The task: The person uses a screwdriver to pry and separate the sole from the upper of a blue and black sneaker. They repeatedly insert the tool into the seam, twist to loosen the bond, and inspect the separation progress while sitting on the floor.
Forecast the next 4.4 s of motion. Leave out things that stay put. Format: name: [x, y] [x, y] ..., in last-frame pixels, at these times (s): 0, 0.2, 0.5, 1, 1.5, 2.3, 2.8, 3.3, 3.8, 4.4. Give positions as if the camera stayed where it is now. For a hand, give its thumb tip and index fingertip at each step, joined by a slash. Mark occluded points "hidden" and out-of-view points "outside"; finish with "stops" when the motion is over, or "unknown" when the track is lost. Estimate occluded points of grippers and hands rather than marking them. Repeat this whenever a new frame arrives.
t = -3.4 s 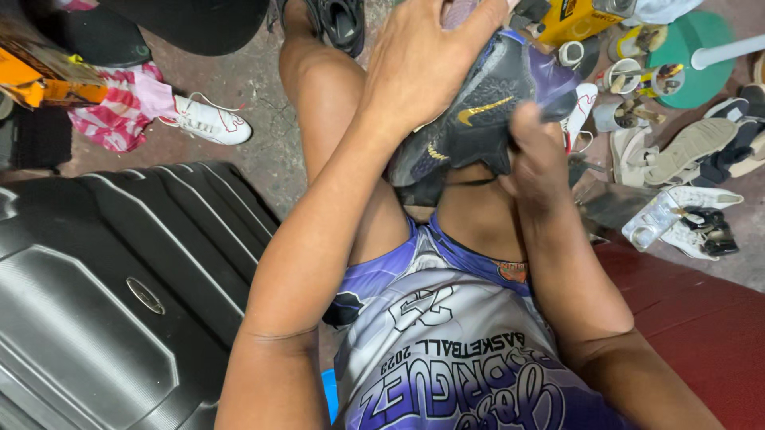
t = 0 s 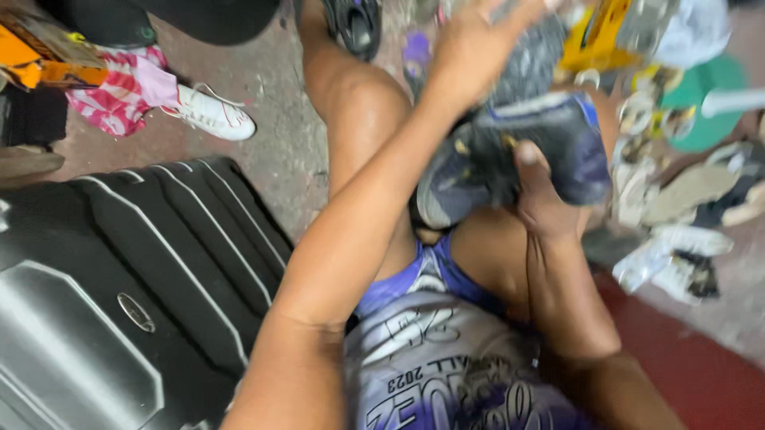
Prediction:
black and blue sneaker with gold swoosh: [508, 149] [530, 143] [562, 136] [520, 150] [469, 150] [427, 129] [410, 101] [378, 141] [365, 149] [365, 150]
yellow and black screwdriver: hidden hidden hidden hidden hidden [339, 85] [339, 85] [339, 85] [369, 107] [371, 115]
right hand: [519, 145]/[535, 115] [566, 154]/[572, 116] [652, 149]/[617, 102] [562, 191]/[552, 144] [450, 267]/[454, 192] [460, 161]/[476, 115] [446, 94]/[443, 79] [405, 150]/[403, 148] [402, 134]/[405, 132] [401, 139]/[405, 129]

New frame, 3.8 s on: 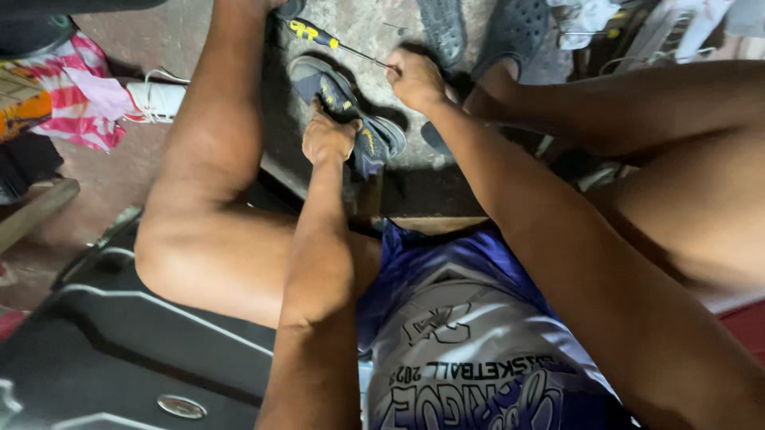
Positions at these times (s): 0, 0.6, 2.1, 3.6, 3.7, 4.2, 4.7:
black and blue sneaker with gold swoosh: [347, 112] [348, 112] [356, 92] [360, 92] [362, 95] [373, 88] [358, 91]
yellow and black screwdriver: [337, 44] [343, 53] [410, 101] [403, 145] [400, 149] [391, 135] [398, 139]
left hand: [360, 123]/[308, 98] [362, 121]/[309, 102] [382, 101]/[334, 100] [379, 100]/[331, 99] [379, 101]/[332, 101] [359, 82]/[342, 97] [393, 89]/[371, 125]
right hand: [388, 72]/[391, 66] [389, 77]/[391, 60] [409, 112]/[414, 83] [405, 143]/[401, 125] [400, 140]/[395, 126] [391, 132]/[394, 119] [400, 139]/[400, 126]

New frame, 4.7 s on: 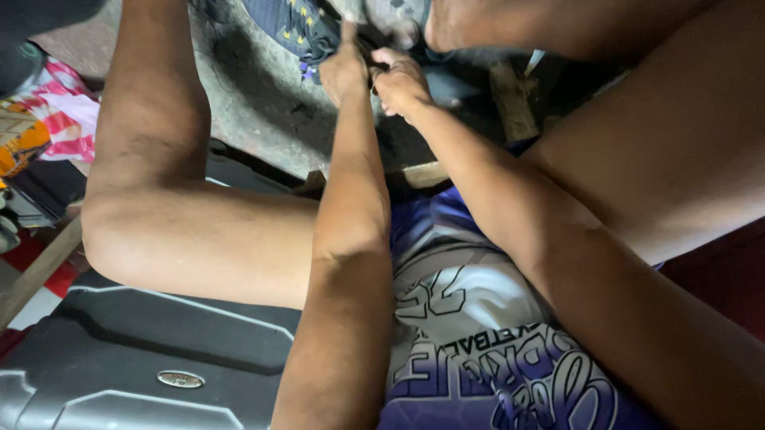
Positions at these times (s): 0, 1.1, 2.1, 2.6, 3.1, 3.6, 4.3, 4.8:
black and blue sneaker with gold swoosh: [317, 30] [337, 38] [337, 38] [337, 35] [337, 35] [339, 31] [343, 32] [338, 6]
yellow and black screwdriver: [378, 72] [383, 69] [385, 65] [380, 53] [389, 55] [374, 56] [377, 63] hidden
left hand: [350, 15]/[345, 65] [353, 30]/[351, 56] [349, 32]/[354, 43] [350, 27]/[348, 25] [346, 29]/[351, 33] [348, 23]/[355, 38] [356, 15]/[353, 33] outside
right hand: [372, 71]/[371, 56] [381, 64]/[375, 45] [384, 63]/[377, 48] [378, 52]/[373, 38] [379, 48]/[372, 40] [369, 51]/[363, 42] [374, 61]/[375, 37] [370, 68]/[371, 40]

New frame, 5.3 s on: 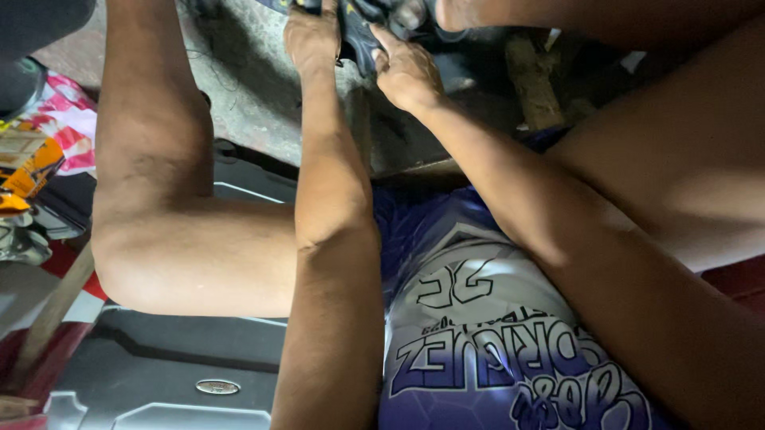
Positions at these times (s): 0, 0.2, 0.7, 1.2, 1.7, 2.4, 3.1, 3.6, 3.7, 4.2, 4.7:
black and blue sneaker with gold swoosh: [349, 24] [355, 13] [357, 27] [360, 28] [364, 1] [373, 14] [373, 15] [375, 13] [374, 17] [373, 16] [367, 4]
yellow and black screwdriver: hidden hidden hidden [385, 53] [387, 54] [392, 55] [397, 57] [405, 20] [404, 26] [402, 46] [402, 44]
left hand: outside/[295, 5] outside outside/[323, 12] outside/[331, 11] outside outside/[342, 3] outside/[346, 3] outside/[339, 4] outside/[339, 6] outside/[345, 6] outside
right hand: [381, 52]/[375, 21] [382, 57]/[380, 17] [384, 53]/[378, 20] [383, 37]/[380, 18] [378, 38]/[376, 8] [403, 29]/outside [393, 32]/[381, 11] [406, 12]/outside [406, 16]/outside [393, 22]/[380, 5] [390, 31]/[383, 3]

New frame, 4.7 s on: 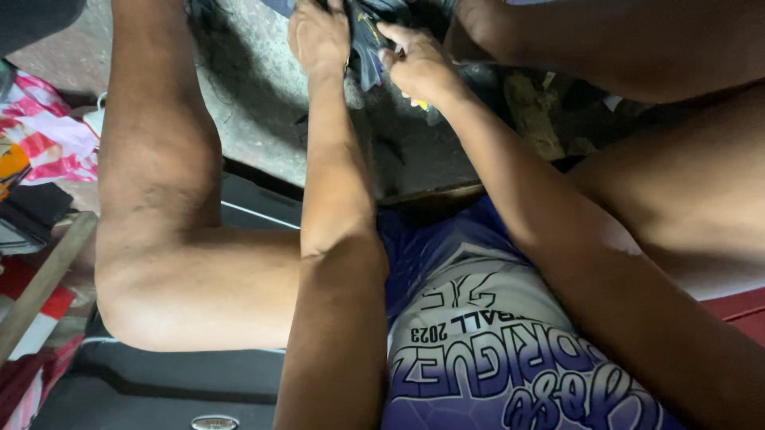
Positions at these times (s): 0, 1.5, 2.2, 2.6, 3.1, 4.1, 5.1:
yellow and black screwdriver: [397, 66] [390, 49] [386, 58] [402, 51] [394, 49] [399, 43] [391, 50]
left hand: outside/[318, 11] outside [346, 4]/outside outside [352, 1]/outside outside/[326, 5] outside
right hand: [387, 53]/[381, 26] [392, 44]/[383, 20] [388, 50]/[378, 29] [399, 41]/[387, 10] [397, 49]/[381, 12] [399, 26]/[381, 7] [393, 43]/[381, 11]

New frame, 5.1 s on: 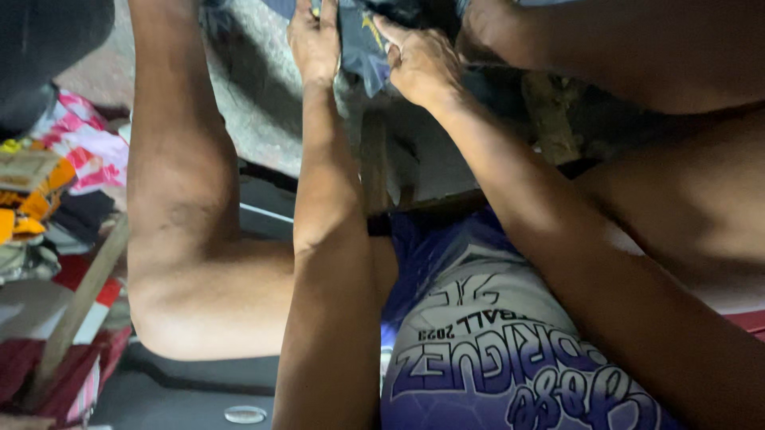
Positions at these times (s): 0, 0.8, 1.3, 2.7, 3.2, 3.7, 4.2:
black and blue sneaker with gold swoosh: [356, 26] [357, 13] [371, 18] [328, 19] [231, 135] [201, 184] [231, 334]
yellow and black screwdriver: [392, 53] [398, 63] [406, 36] [422, 37] [377, 190] [377, 190] hidden
left hand: outside outside outside outside [179, 106]/[186, 79] [226, 372]/[128, 393] [190, 417]/[111, 429]
right hand: [392, 48]/[377, 15] [388, 39]/[373, 19] [402, 25]/[384, 1] [408, 40]/[407, 35] [297, 155]/[281, 61] [297, 257]/[287, 151] [346, 345]/[279, 229]

